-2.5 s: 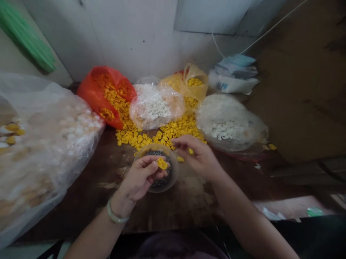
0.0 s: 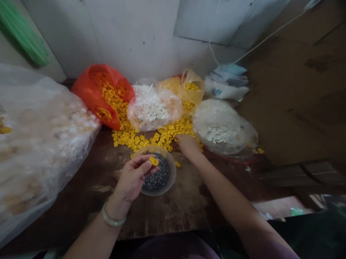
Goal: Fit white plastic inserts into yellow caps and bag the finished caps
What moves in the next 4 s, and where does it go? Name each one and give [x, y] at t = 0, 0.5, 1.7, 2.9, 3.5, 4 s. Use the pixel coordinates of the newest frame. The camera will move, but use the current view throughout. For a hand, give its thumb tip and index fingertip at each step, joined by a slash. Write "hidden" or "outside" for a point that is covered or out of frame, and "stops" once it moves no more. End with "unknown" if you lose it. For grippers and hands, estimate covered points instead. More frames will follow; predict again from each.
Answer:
right hand: [179, 141]/[175, 140] [161, 162]/[164, 155] [154, 162]/[157, 166] [158, 160]/[157, 160] [157, 163]/[159, 164] [156, 162]/[158, 166]

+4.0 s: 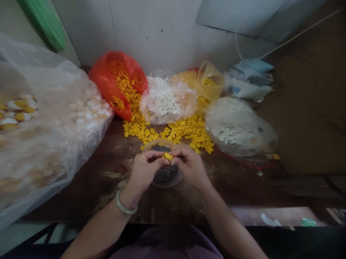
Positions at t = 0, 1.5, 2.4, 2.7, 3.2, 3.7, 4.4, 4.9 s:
left hand: [170, 160]/[167, 155] [169, 157]/[167, 148] [169, 158]/[165, 151] [168, 159]/[164, 153] [170, 158]/[165, 150] [164, 158]/[165, 153] [168, 155]/[163, 149] [171, 159]/[166, 151]
right hand: [169, 156]/[171, 159] [171, 152]/[168, 153] [170, 152]/[169, 153] [171, 154]/[167, 156] [168, 159]/[168, 158] [164, 158]/[169, 154] [224, 138]/[220, 135] [226, 137]/[225, 135]

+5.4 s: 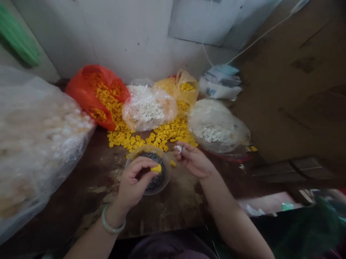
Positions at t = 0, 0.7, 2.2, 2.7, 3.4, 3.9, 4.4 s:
yellow plastic cap: [156, 169] hidden [133, 157] [133, 160] [136, 163] [135, 163] [113, 162]
white plastic insert: [178, 149] [155, 170] [138, 151] [139, 161] [142, 162] [141, 164] [118, 160]
left hand: [156, 170]/[157, 166] [150, 173]/[159, 173] [140, 158]/[138, 154] [145, 162]/[140, 157] [149, 166]/[141, 161] [146, 167]/[139, 161] [123, 161]/[121, 158]
right hand: [182, 148]/[177, 144] [155, 174]/[155, 173] [145, 151]/[143, 150] [146, 163]/[142, 158] [151, 161]/[139, 159] [152, 161]/[141, 160] [155, 166]/[148, 166]

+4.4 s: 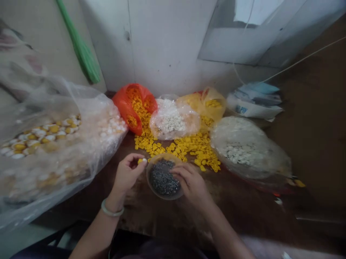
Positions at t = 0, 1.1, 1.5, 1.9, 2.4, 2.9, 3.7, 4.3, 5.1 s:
yellow plastic cap: [141, 161] [127, 176] stops
white plastic insert: [144, 161] [130, 175] stops
yellow plastic cap: hidden [137, 153] [151, 166] [162, 170] [163, 171] [168, 170] [166, 168] [175, 165] [174, 163]
yellow plastic cap half: hidden hidden hidden hidden hidden hidden hidden [190, 155] [180, 161]
left hand: [148, 163]/[145, 160] [137, 150]/[137, 151] [152, 165]/[151, 161] [162, 170]/[160, 168] [165, 173]/[163, 172] [169, 171]/[165, 170] [164, 166]/[163, 164] [173, 164]/[171, 161] [176, 163]/[171, 159]
right hand: [174, 174]/[168, 172] [171, 177]/[166, 179] [171, 174]/[165, 176] [167, 165]/[163, 165] [169, 167]/[165, 170] [173, 170]/[167, 166] [198, 164]/[194, 163] [191, 156]/[190, 153] [180, 164]/[178, 157]

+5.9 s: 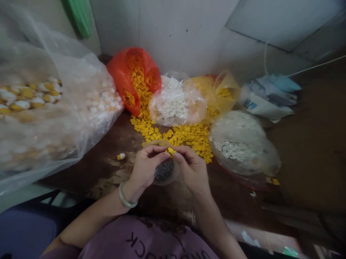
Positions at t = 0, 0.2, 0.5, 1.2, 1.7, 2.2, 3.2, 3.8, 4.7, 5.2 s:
yellow plastic cap: [170, 151] [168, 151] [167, 155] [166, 153] [168, 154] [184, 169] [174, 169] [170, 172] [154, 149] [158, 151]
white plastic insert: hidden hidden hidden hidden hidden hidden [178, 167] [173, 170] [151, 147] [155, 148]
left hand: [172, 155]/[166, 150] [170, 155]/[164, 149] [169, 156]/[163, 149] [165, 152]/[161, 146] [171, 155]/[165, 150] [182, 170]/[182, 166] [171, 169]/[176, 172] [166, 169]/[172, 172] [154, 149]/[151, 144] [158, 150]/[154, 145]
right hand: [173, 153]/[171, 150] [172, 155]/[169, 152] [166, 159]/[166, 149] [182, 153]/[182, 141] [221, 148]/[219, 147] [187, 154]/[185, 152] [176, 169]/[176, 164] [174, 175]/[171, 171] [175, 114]/[171, 113] [172, 114]/[174, 110]

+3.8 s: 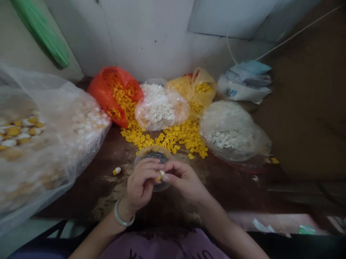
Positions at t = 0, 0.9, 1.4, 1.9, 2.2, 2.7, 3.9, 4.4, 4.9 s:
yellow plastic cap: [159, 177] [142, 157] [146, 158] [144, 157] [144, 157] [144, 156] [144, 163] [137, 164] hidden
white plastic insert: [162, 173] [139, 156] [143, 156] [141, 156] [140, 156] [140, 155] [149, 163] [141, 162] hidden
left hand: [156, 175]/[161, 176] [141, 157]/[140, 153] [145, 157]/[143, 153] [143, 157]/[142, 153] [142, 157]/[141, 153] [142, 156]/[141, 153] [151, 167]/[144, 160] [140, 164]/[137, 156] [128, 157]/[127, 156]
right hand: [162, 178]/[162, 175] [163, 118]/[159, 117] [160, 118]/[162, 114] unknown

